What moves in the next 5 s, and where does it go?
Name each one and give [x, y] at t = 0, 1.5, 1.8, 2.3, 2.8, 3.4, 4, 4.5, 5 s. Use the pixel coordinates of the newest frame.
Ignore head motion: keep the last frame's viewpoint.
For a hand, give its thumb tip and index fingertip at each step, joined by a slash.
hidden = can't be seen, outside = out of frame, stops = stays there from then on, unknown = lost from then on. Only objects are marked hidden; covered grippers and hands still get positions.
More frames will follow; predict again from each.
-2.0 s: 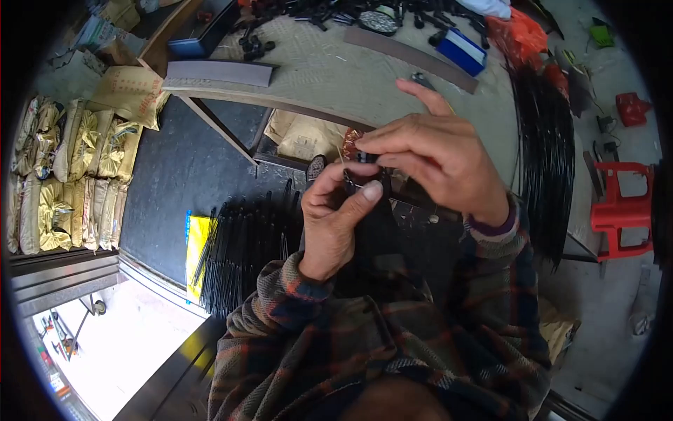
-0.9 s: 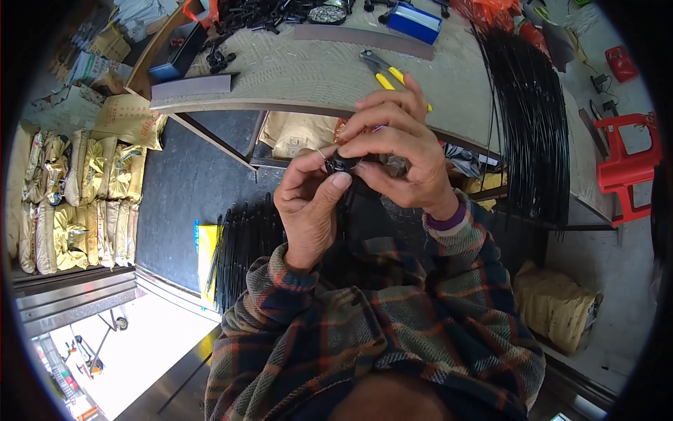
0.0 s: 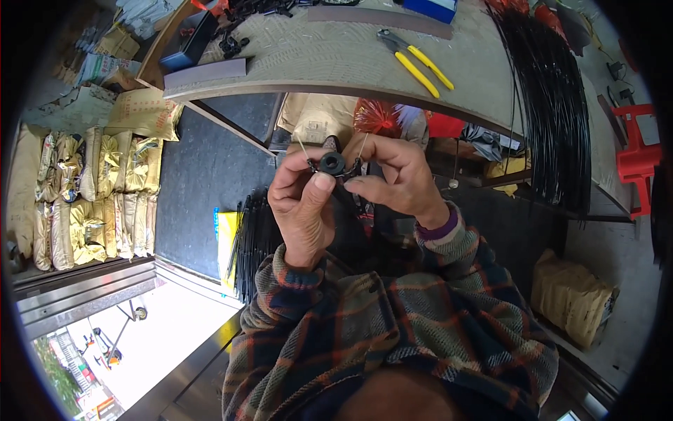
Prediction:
black umbrella rib assembly with round hub: [332, 164] [302, 205] [297, 206] [309, 233] [299, 192] [290, 191] [297, 191] [353, 248] [337, 232]
yellow-handled end-cutting pliers: [408, 56] [408, 56] [408, 56] [408, 56] [410, 51] [404, 104] [391, 160] [428, 233] [427, 189]
left hand: [331, 179]/[325, 153] [294, 210]/[288, 189] [303, 209]/[290, 184] [324, 236]/[312, 211] [292, 204]/[323, 172] [269, 193]/[311, 187] [285, 199]/[314, 178] [371, 277]/[380, 232] [371, 257]/[362, 203]
right hand: [349, 196]/[354, 176] [317, 214]/[314, 187] [309, 210]/[306, 193] [330, 221]/[314, 210] [412, 69]/[424, 63] [383, 138]/[378, 126] [385, 150]/[379, 136] [443, 265]/[424, 235] [430, 185]/[423, 174]

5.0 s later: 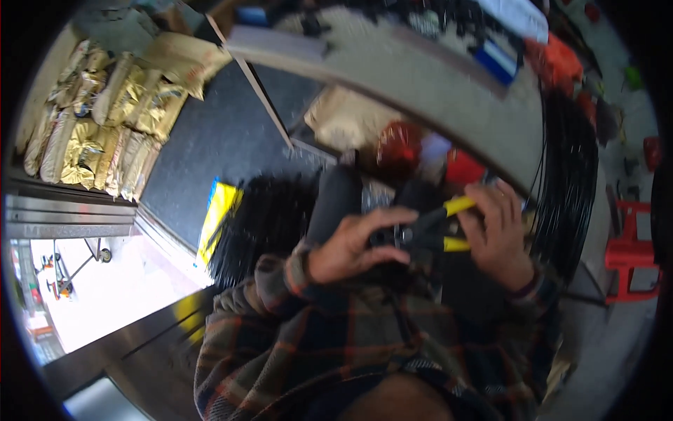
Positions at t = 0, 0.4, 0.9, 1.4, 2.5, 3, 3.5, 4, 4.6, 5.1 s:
black umbrella rib assembly with round hub: [381, 237] [379, 245] [377, 232] [366, 211] [337, 163] [345, 148] [367, 212] [353, 224] [332, 204] [329, 201]
yellow-handled end-cutting pliers: [447, 224] [441, 261] [433, 241] [419, 219] [427, 17] [425, 95] [437, 189] [423, 207] [411, 202] [410, 189]
left hand: [404, 268]/[413, 217] [390, 291]/[415, 239] [393, 282]/[409, 226] [363, 220]/[380, 189] [326, 159]/[354, 162] [321, 138]/[367, 150] [359, 217]/[382, 200] [352, 234]/[370, 200] [316, 214]/[353, 191] [316, 212]/[352, 182]
right hand: [467, 220]/[465, 209] [469, 313]/[441, 253] [443, 270]/[433, 243] [431, 229]/[430, 214] [427, 31]/[433, 26] [392, 127]/[391, 131] [384, 214]/[389, 204] [363, 224]/[370, 216] [430, 200]/[418, 181] [443, 178]/[434, 159]

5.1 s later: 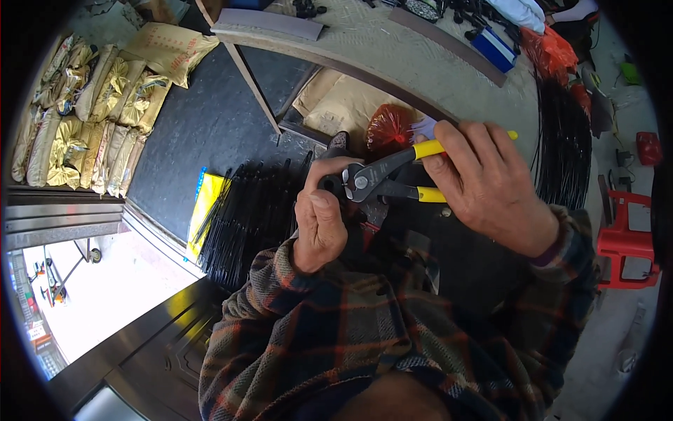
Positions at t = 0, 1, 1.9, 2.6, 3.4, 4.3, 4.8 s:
black umbrella rib assembly with round hub: [331, 186] [353, 184] [261, 201] hidden hidden hidden hidden
yellow-handled end-cutting pliers: [414, 173] [426, 194] [481, 95] stops
bunch of thin black umbrella ribs: hidden hidden hidden hidden [545, 139] [600, 77] [573, 64]
left hand: [319, 198]/[353, 165] [357, 192]/[382, 175] [250, 194]/[240, 180] [289, 211]/[287, 203] [291, 221]/[293, 215] [294, 213]/[296, 207] [490, 134]/[491, 120]
right hand: [451, 161]/[441, 141] [442, 214]/[437, 201] [531, 161]/[550, 154] [534, 149]/[544, 141] [535, 139]/[540, 141] [605, 62]/[605, 67] [561, 46]/[563, 60]

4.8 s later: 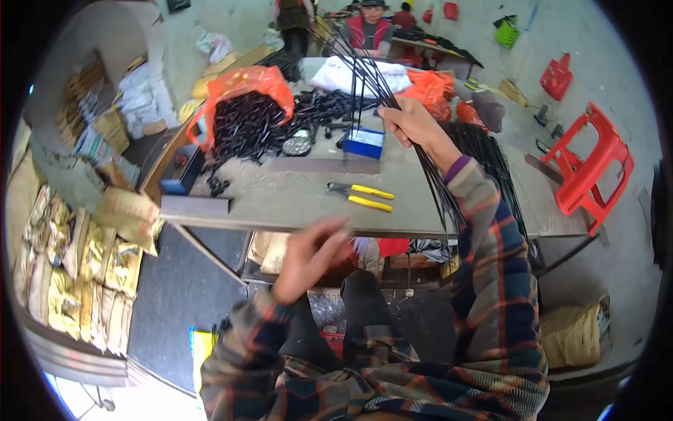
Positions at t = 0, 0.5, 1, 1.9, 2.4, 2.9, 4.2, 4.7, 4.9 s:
bunch of thin black umbrella ribs: [397, 114] [314, 184] [308, 180] [318, 193] [325, 220] [309, 203] stops
left hand: [344, 235]/[345, 222] [309, 142]/[320, 142] [310, 150]/[321, 142] [316, 162]/[326, 154] [317, 187]/[328, 180] [290, 141]/[301, 130] [309, 226]/[323, 198] stops
right hand: [379, 110]/[388, 119] [326, 213]/[323, 204] [328, 193]/[328, 193] [324, 216]/[313, 215] [351, 262]/[331, 257] [316, 251]/[308, 248] [363, 129]/[365, 130] [358, 130]/[356, 128] [335, 156]/[331, 154]

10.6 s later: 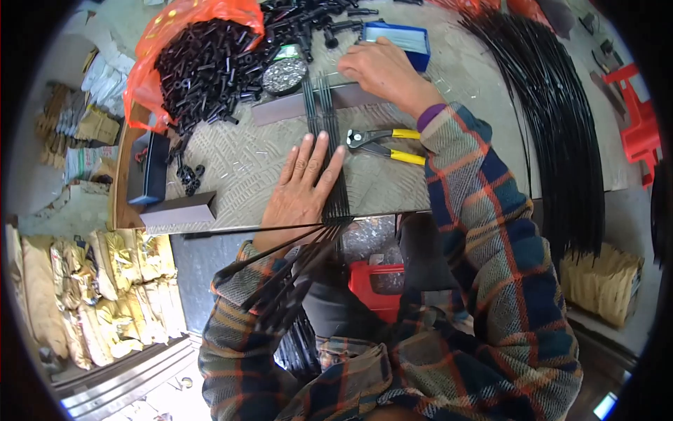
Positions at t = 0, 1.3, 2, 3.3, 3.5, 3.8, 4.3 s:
short thin silver wire: [336, 74] [336, 75] hidden [339, 86] [331, 85] [329, 89] hidden
left hand: [350, 212]/[340, 148] [327, 202]/[349, 153] [360, 240]/[341, 171] unknown
right hand: [353, 72]/[356, 72] [345, 76]/[347, 73] [397, 31]/[396, 31] [345, 79]/[341, 80] [336, 79]/[335, 78] [336, 80]/[340, 79] [394, 33]/[397, 31]

